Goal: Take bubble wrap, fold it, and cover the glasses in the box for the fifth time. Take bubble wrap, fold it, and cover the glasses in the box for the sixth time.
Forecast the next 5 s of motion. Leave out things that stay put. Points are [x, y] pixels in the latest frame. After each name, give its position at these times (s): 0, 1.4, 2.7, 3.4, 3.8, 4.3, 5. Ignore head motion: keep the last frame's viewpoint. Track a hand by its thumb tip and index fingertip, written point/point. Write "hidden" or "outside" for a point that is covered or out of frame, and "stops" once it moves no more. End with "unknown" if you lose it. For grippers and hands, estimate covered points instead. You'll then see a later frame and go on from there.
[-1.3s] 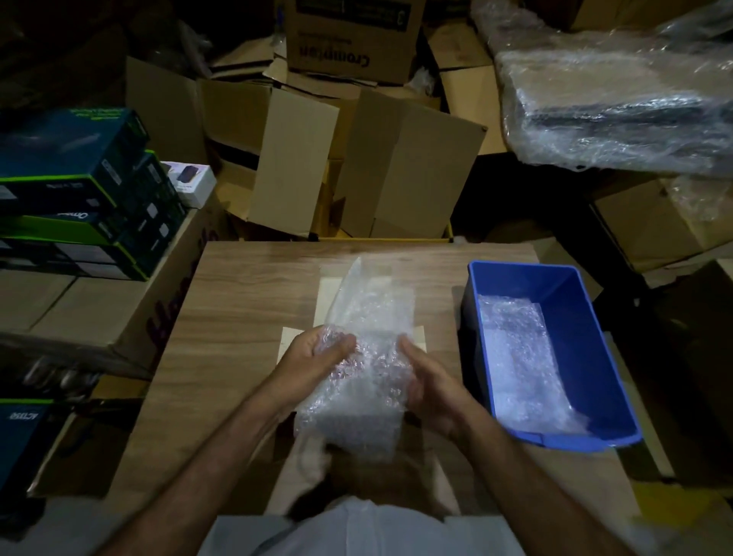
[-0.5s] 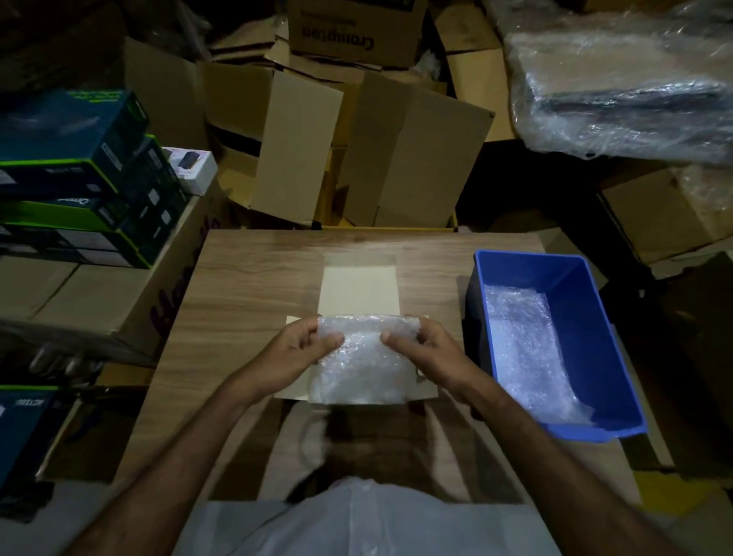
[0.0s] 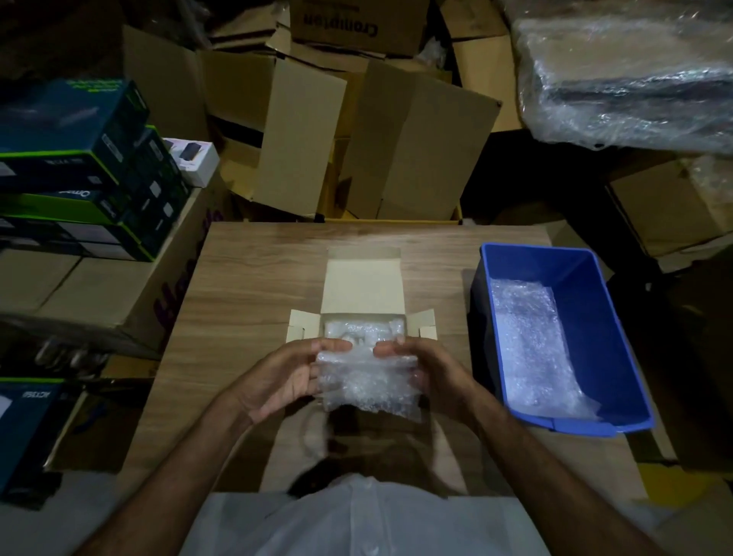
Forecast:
clear bubble wrap sheet: [368, 381] [360, 353] [356, 355] [359, 356] stops
left hand: [329, 346]/[347, 351] [350, 337]/[356, 338] [348, 361]/[355, 329] [349, 358]/[362, 331] [353, 356]/[358, 331] [473, 356]/[467, 320] [510, 352]/[513, 317]
right hand: [390, 349]/[376, 353] [359, 373]/[356, 363] [356, 375]/[357, 350] [363, 372]/[361, 367] [378, 363]/[381, 337] [514, 349]/[524, 318] [537, 375]/[527, 374]

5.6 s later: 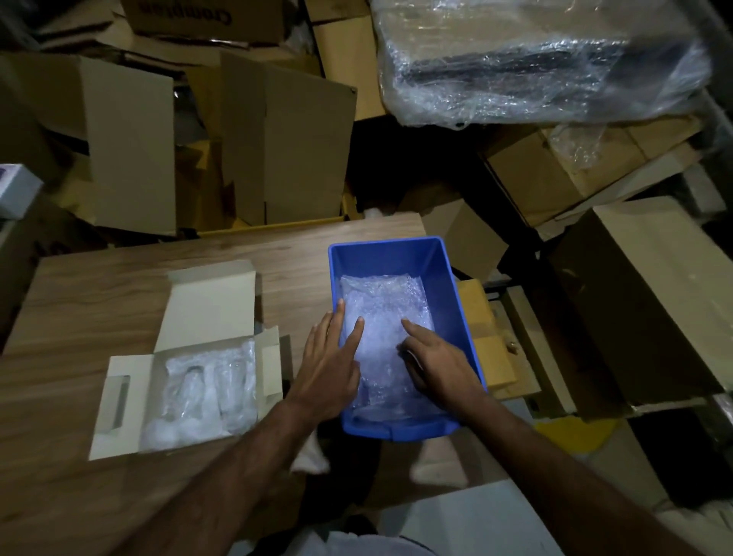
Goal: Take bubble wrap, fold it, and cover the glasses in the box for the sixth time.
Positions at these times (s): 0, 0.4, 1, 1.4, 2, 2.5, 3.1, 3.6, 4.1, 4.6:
clear bubble wrap sheet: [386, 342] [377, 353] [171, 406] [161, 404] [159, 411] [149, 401] [153, 418] [147, 408] [129, 416] [116, 423]
left hand: [356, 364]/[360, 315] [367, 322]/[368, 288] [158, 378]/[167, 333] [110, 349]/[138, 374] [109, 400]/[99, 344] [86, 373]/[113, 369] [104, 433]/[137, 392] [113, 408]/[97, 372] [103, 416]/[114, 407] [87, 401]/[119, 402]
right hand: [405, 354]/[405, 353] [394, 335]/[393, 323] [230, 368]/[213, 350] [185, 328]/[159, 354] [202, 390]/[197, 350] [179, 367]/[193, 370] [165, 409]/[175, 374] [168, 401]/[206, 352] [141, 410]/[157, 415] [141, 426]/[142, 411]

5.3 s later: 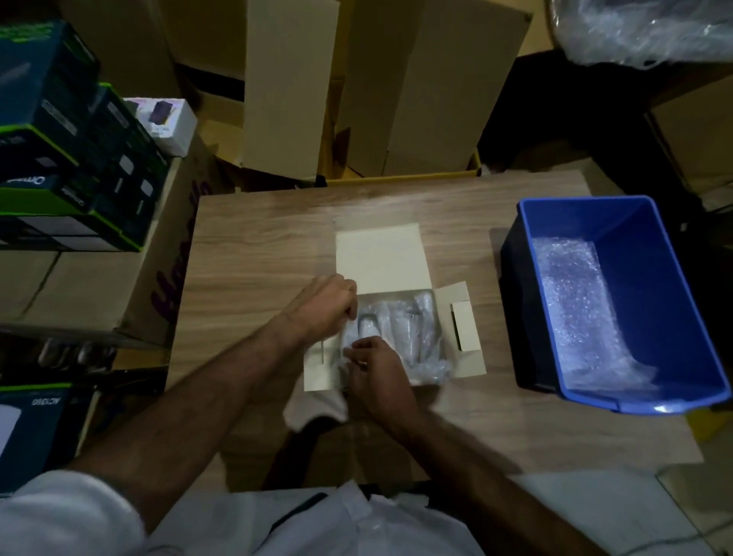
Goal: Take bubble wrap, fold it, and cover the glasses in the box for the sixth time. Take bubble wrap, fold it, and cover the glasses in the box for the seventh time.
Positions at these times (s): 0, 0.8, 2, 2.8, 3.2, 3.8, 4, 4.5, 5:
clear bubble wrap sheet: [583, 314] [583, 314] [583, 314] [583, 314] [583, 314] [583, 314] [589, 306] [621, 308] [633, 314]
left hand: [341, 312]/[352, 318] [353, 359]/[344, 327] [376, 368]/[381, 323] [574, 327]/[558, 289] [559, 321]/[569, 284] [552, 320]/[571, 278] [551, 320]/[569, 278] [567, 336]/[573, 277] [602, 290]/[631, 269]
right hand: [348, 360]/[346, 357] [387, 369]/[378, 334] [419, 357]/[413, 315] [603, 379]/[579, 320] [579, 358]/[565, 356] [564, 358]/[557, 338] [569, 377]/[558, 360] [630, 342]/[629, 332] [635, 336]/[681, 266]

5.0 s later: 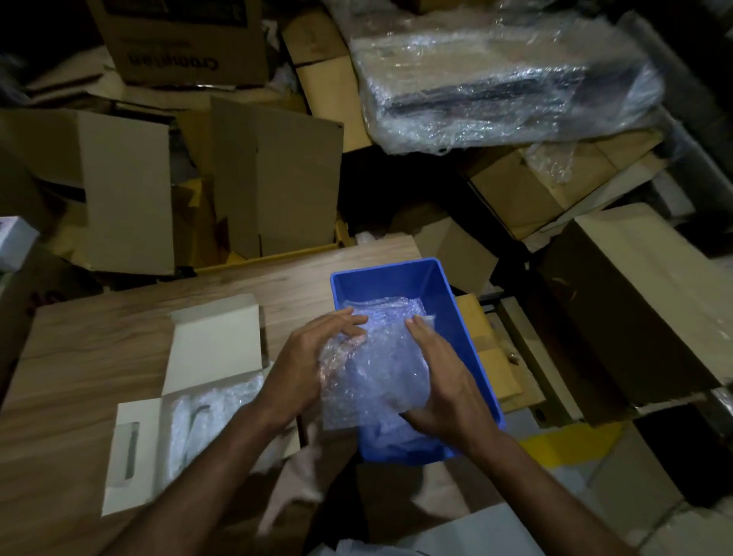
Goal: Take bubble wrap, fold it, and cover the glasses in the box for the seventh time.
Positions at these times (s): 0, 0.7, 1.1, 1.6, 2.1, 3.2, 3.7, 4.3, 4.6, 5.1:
clear bubble wrap sheet: [376, 373] [191, 407] [165, 497] [147, 475] [160, 443] [175, 487] [174, 465] [194, 474] stops
left hand: [354, 354]/[364, 334] [122, 343]/[152, 363] [105, 399]/[69, 372] [118, 458]/[117, 405] [118, 426]/[127, 408] [150, 483]/[133, 488] [143, 460]/[166, 454] [164, 484]/[176, 475] [166, 485]/[166, 487] [158, 475]/[177, 436]
right hand: [388, 390]/[415, 322] [205, 325]/[205, 336] [153, 393]/[249, 344] [189, 453]/[200, 378] [190, 396]/[228, 374] [237, 448]/[228, 443] [223, 441]/[219, 436] [238, 463]/[229, 458] [256, 449]/[245, 449] [251, 447]/[242, 438]

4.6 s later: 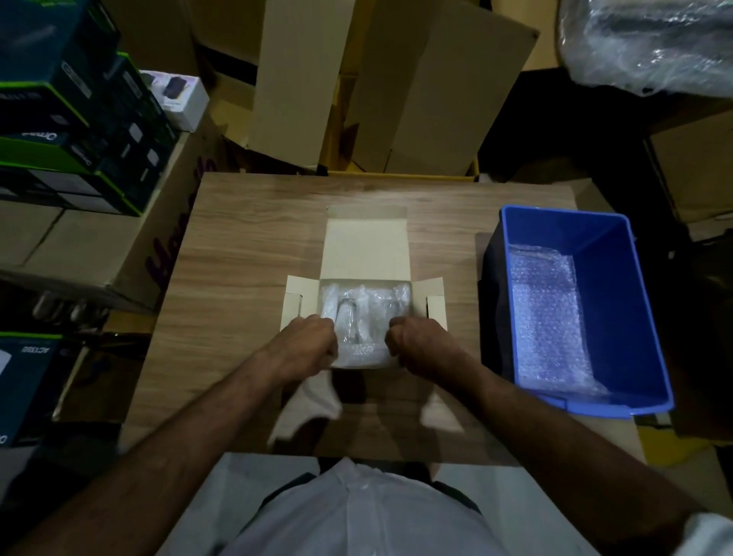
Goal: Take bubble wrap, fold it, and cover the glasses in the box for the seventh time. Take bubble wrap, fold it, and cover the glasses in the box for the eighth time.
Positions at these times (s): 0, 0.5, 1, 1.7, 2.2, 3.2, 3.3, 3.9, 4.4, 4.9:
clear bubble wrap sheet: [551, 321] [551, 321] [551, 321] [551, 321] [551, 321] [551, 321] [549, 314] [579, 327] [586, 314] [469, 316]
left hand: [329, 355]/[328, 357] [319, 345]/[335, 318] [340, 342]/[357, 287] [365, 348]/[357, 285] [496, 329]/[487, 287] [519, 315]/[529, 273] [517, 315]/[528, 273] [528, 316]/[529, 267] [546, 297]/[574, 273] [437, 301]/[440, 291]
right hand: [404, 351]/[395, 348] [399, 348]/[391, 338] [376, 354]/[377, 290] [389, 335]/[396, 284] [517, 322]/[534, 283] [538, 367]/[535, 349] [545, 359]/[535, 349] [610, 307]/[595, 290] [610, 332]/[607, 292] [519, 343]/[501, 285]

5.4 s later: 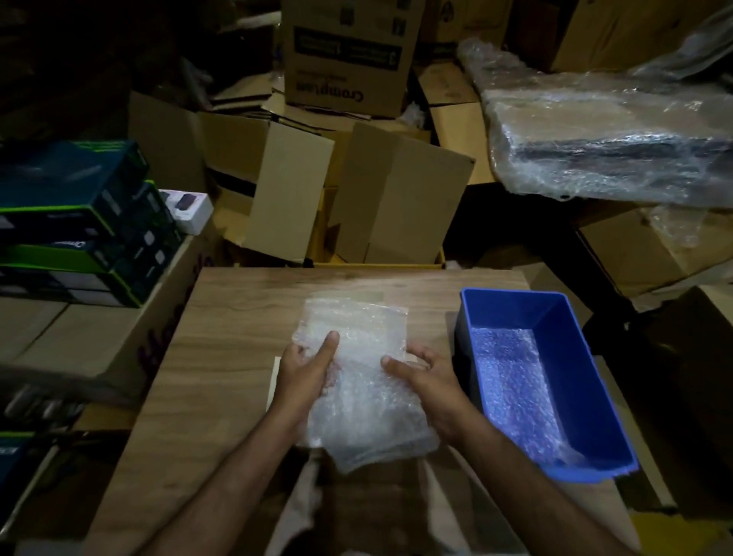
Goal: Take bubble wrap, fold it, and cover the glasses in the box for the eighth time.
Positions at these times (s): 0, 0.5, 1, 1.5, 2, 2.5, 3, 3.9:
clear bubble wrap sheet: [361, 382] [343, 377] [351, 369] [355, 367] [353, 355] [352, 383] [354, 420] [348, 401]
left hand: [340, 335]/[331, 347] [329, 368]/[321, 321] [335, 364]/[329, 326] [342, 343]/[350, 331] [333, 319]/[339, 325] [339, 385]/[335, 344] [332, 414]/[328, 405] [343, 416]/[336, 372]
right hand: [380, 361]/[397, 345] [370, 375]/[372, 336] [375, 370]/[381, 329] [394, 344]/[388, 325] [383, 343]/[377, 345] [375, 381]/[388, 325] [380, 406]/[393, 417] [369, 404]/[368, 380]

